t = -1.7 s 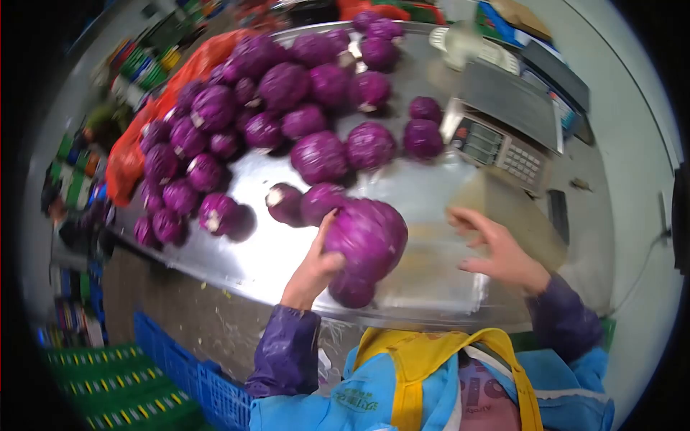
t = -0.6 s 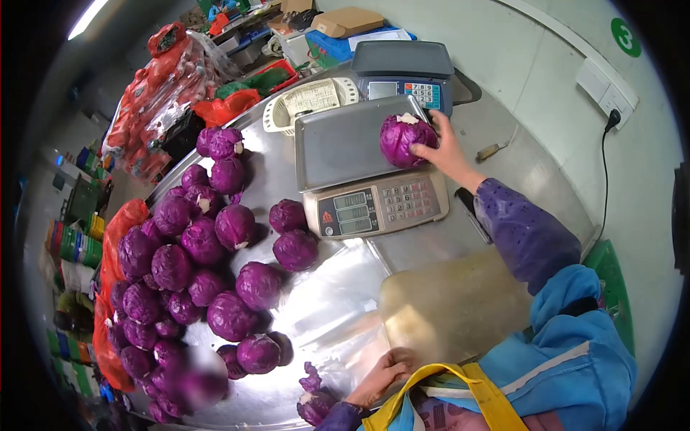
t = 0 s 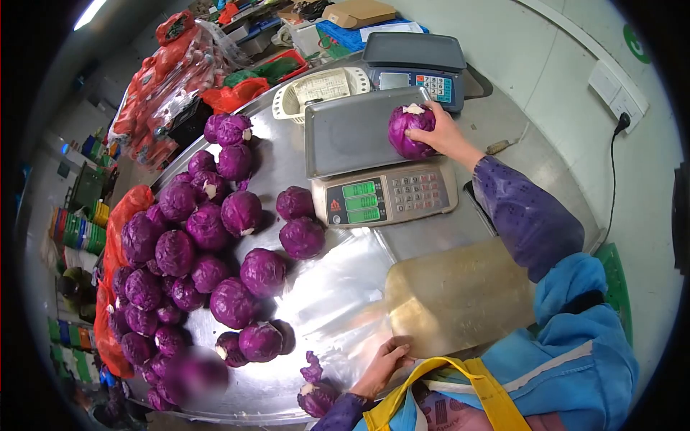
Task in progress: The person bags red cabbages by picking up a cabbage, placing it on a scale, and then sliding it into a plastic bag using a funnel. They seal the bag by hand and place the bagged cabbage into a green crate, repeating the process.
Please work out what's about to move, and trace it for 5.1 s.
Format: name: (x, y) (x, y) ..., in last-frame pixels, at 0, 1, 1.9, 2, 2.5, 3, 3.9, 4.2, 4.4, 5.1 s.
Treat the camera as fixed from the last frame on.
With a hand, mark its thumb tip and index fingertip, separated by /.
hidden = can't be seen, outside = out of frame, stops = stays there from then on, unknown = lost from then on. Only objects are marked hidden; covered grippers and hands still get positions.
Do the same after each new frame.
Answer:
red cabbage: (414, 131) (477, 284) (469, 272) (474, 270) (486, 301) (462, 336) (483, 348) (483, 351) (483, 353) (482, 347)
yellowish plastic funnel sheet: (461, 298) (470, 295) (482, 314) (480, 302) (493, 305) (470, 337) (483, 343) stops
clear plastic bag: hidden hidden hidden hidden hidden hidden (375, 314) (371, 317) (393, 334) (453, 271)
left hand: (408, 346)/(412, 341) (414, 332)/(412, 316) (439, 276)/(438, 266) (470, 269)/(450, 257) (500, 327)/(471, 303) (462, 353)/(456, 340) (397, 342)/(400, 328) (378, 361)/(380, 349) (364, 336)/(363, 328) (472, 309)/(471, 300)
right hand: (408, 131)/(426, 99) (533, 282)/(546, 268) (508, 262)/(496, 246) (491, 270)/(497, 237) (503, 330)/(501, 263) (469, 363)/(472, 305) (493, 378)/(507, 338) (493, 380)/(510, 340) (494, 382)/(511, 345) (495, 372)/(508, 327)

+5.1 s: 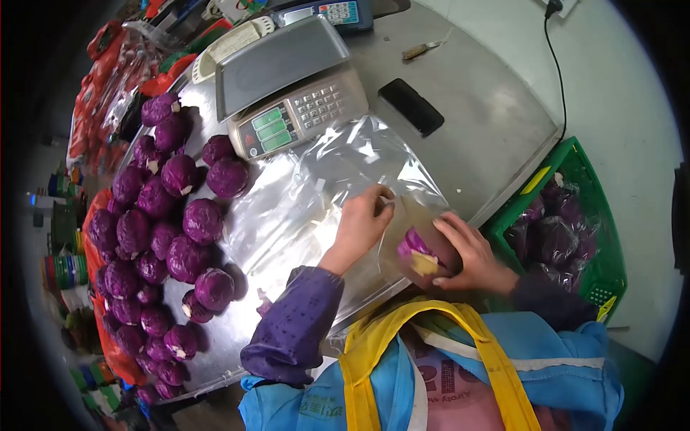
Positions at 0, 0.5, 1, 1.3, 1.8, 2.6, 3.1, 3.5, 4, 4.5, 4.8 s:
red cabbage: (424, 253) (433, 215) (400, 202) (377, 202) (384, 229) (405, 172) (406, 157) (381, 149) stops
yellowish plastic funnel sheet: (418, 244) (438, 237) (418, 229) (396, 233) (404, 247) (414, 155) (569, 79) (527, 48) (488, 81) stops
clear plastic bag: (369, 172) (369, 164) (376, 169) (379, 188) (381, 200) (392, 196) (408, 164) (382, 184) (385, 199) (388, 191) (391, 185)
left hand: (390, 207)/(388, 196) (410, 221)/(416, 206) (374, 226)/(365, 209) (344, 209)/(335, 195) (363, 263)/(352, 247) (346, 155)/(365, 178) (405, 83)/(414, 104) (360, 257)/(369, 250) (367, 269)/(381, 268) (351, 283)/(354, 266) (353, 234)/(389, 213)
right hand: (441, 280)/(439, 222) (435, 235)/(441, 183) (415, 206)/(422, 160) (399, 168)/(408, 159) (426, 220)/(433, 223) (470, 172)/(481, 121) unknown

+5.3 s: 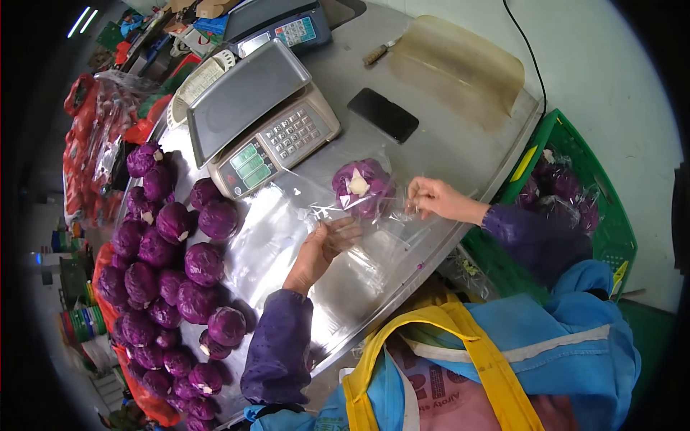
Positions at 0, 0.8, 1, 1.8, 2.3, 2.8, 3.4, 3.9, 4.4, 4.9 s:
red cabbage: (363, 189) (359, 186) (357, 192) (507, 205) (608, 250) (593, 243) hidden hidden hidden hidden
yellowish plastic funnel sheet: (457, 70) (457, 70) (457, 70) (457, 70) (457, 70) (457, 70) (457, 70) (421, 49) (331, 231) (337, 227)
clear plastic bag: (358, 196) (355, 191) (358, 198) (504, 214) (606, 247) (594, 241) hidden hidden hidden hidden
left hand: (320, 217)/(352, 220) (304, 197)/(315, 200) (326, 197)/(326, 203) (516, 204)/(509, 195) (493, 210)/(483, 202) (482, 215)/(468, 212) (376, 273)/(379, 261) (242, 329)/(234, 322) (180, 300)/(181, 305) (181, 304)/(184, 304)
right hand: (415, 203)/(410, 199) (393, 160)/(400, 169) (383, 165)/(390, 171) (553, 184)/(527, 173) (621, 261)/(615, 246) (609, 259)/(606, 261) (473, 106)/(474, 82) (442, 96)/(436, 82) (371, 268)/(347, 258) (219, 302)/(215, 288)

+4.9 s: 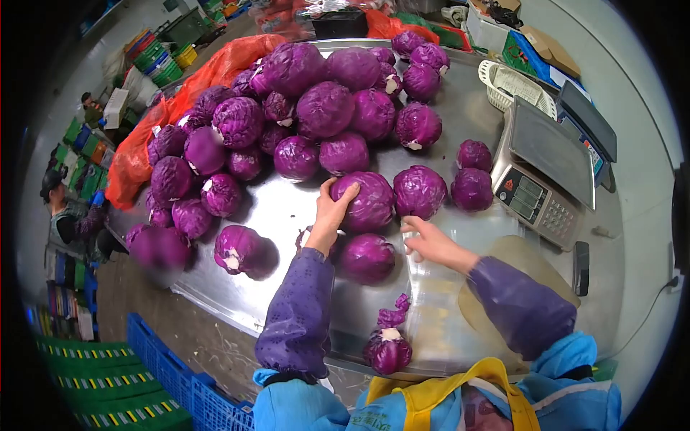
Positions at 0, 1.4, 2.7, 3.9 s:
red cabbage: (363, 201) (530, 311) (531, 322) (555, 363)
yellowish plastic funnel sheet: (517, 296) (517, 296) (541, 322) (558, 352)
left hand: (355, 185)/(336, 181) (549, 297)/(533, 281) (534, 302)/(530, 286) (555, 375)/(535, 361)
right hand: (408, 241)/(406, 222) (551, 328)/(545, 322) (558, 336)/(548, 316) (552, 384)/(586, 351)

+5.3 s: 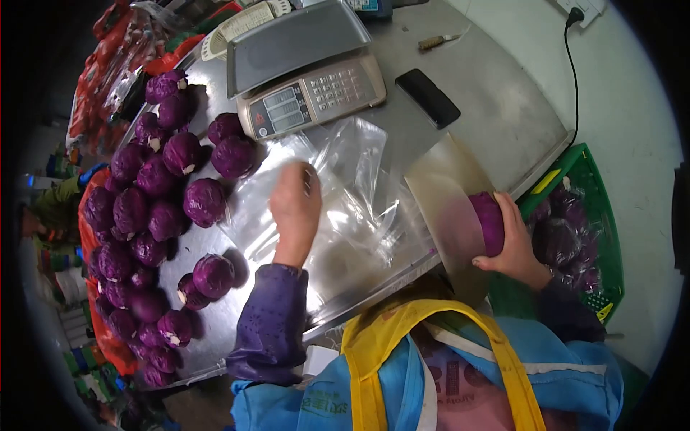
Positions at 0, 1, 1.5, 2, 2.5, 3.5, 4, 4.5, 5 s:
red cabbage: (483, 224) (459, 217) (445, 214) (409, 210) (417, 227) (400, 156) (408, 170) (415, 183) (405, 139)
yellowish plastic funnel sheet: (455, 213) (437, 220) (424, 211) (408, 208) (414, 218) (417, 186) (431, 177) (458, 112) (552, 78)
clear plastic bag: (356, 183) (383, 135) (384, 138) (378, 145) (396, 169) (400, 162) (417, 164) (441, 178) (426, 170)
left hand: (313, 175)/(312, 171) (383, 176)/(386, 170) (376, 202)/(357, 190) (363, 212)/(363, 199) (370, 244)/(368, 228) (346, 187)/(368, 218) (430, 181)/(441, 209) (427, 130)/(443, 151) (425, 242)/(424, 245)
right hand: (478, 259)/(499, 194) (463, 249)/(479, 188) (447, 244)/(470, 184) (446, 171)/(440, 154) (448, 198)/(446, 193) (496, 164)/(491, 177) (488, 193)/(497, 186) (593, 136)/(594, 127) (498, 97)/(493, 47)

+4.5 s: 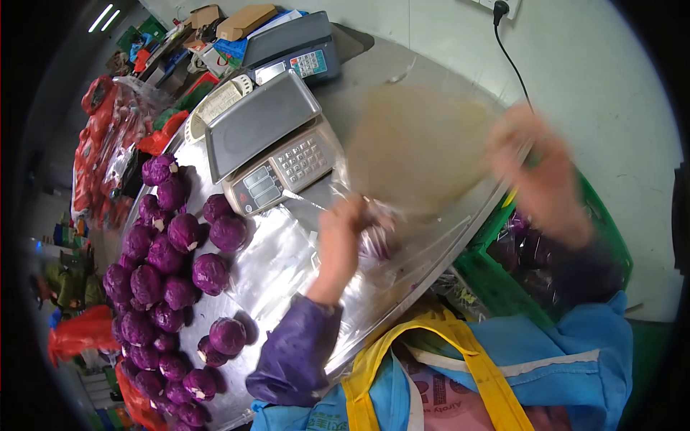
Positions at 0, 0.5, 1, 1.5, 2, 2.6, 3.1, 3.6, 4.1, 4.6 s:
red cabbage: (372, 235) (360, 197) (360, 197) (360, 197) (360, 197) (360, 197) (364, 191) (359, 185) (371, 198) (388, 220)
yellowish plastic funnel sheet: (420, 149) (501, 83) (460, 102) stops
clear plastic bag: (377, 232) (381, 220) (369, 232) (376, 227) (374, 220) (380, 217) (362, 195) (357, 188) (372, 200) (387, 219)
left hand: (356, 195)/(375, 208) (390, 283)/(393, 285) (361, 294)/(379, 293) (344, 278)/(367, 268) (357, 269)/(379, 261) (328, 271)/(342, 267) (330, 222)/(333, 223) (309, 196)/(316, 210) (367, 180)/(368, 168) (340, 195)/(357, 203)
right hand: (497, 153)/(496, 144) (409, 147)/(387, 107) (377, 288)/(369, 277) (416, 317)/(419, 310) (372, 281)/(376, 270) (470, 289)/(462, 272) (410, 208)/(414, 208) (401, 159)/(404, 158) (391, 179)/(390, 180) (413, 208)/(406, 189)

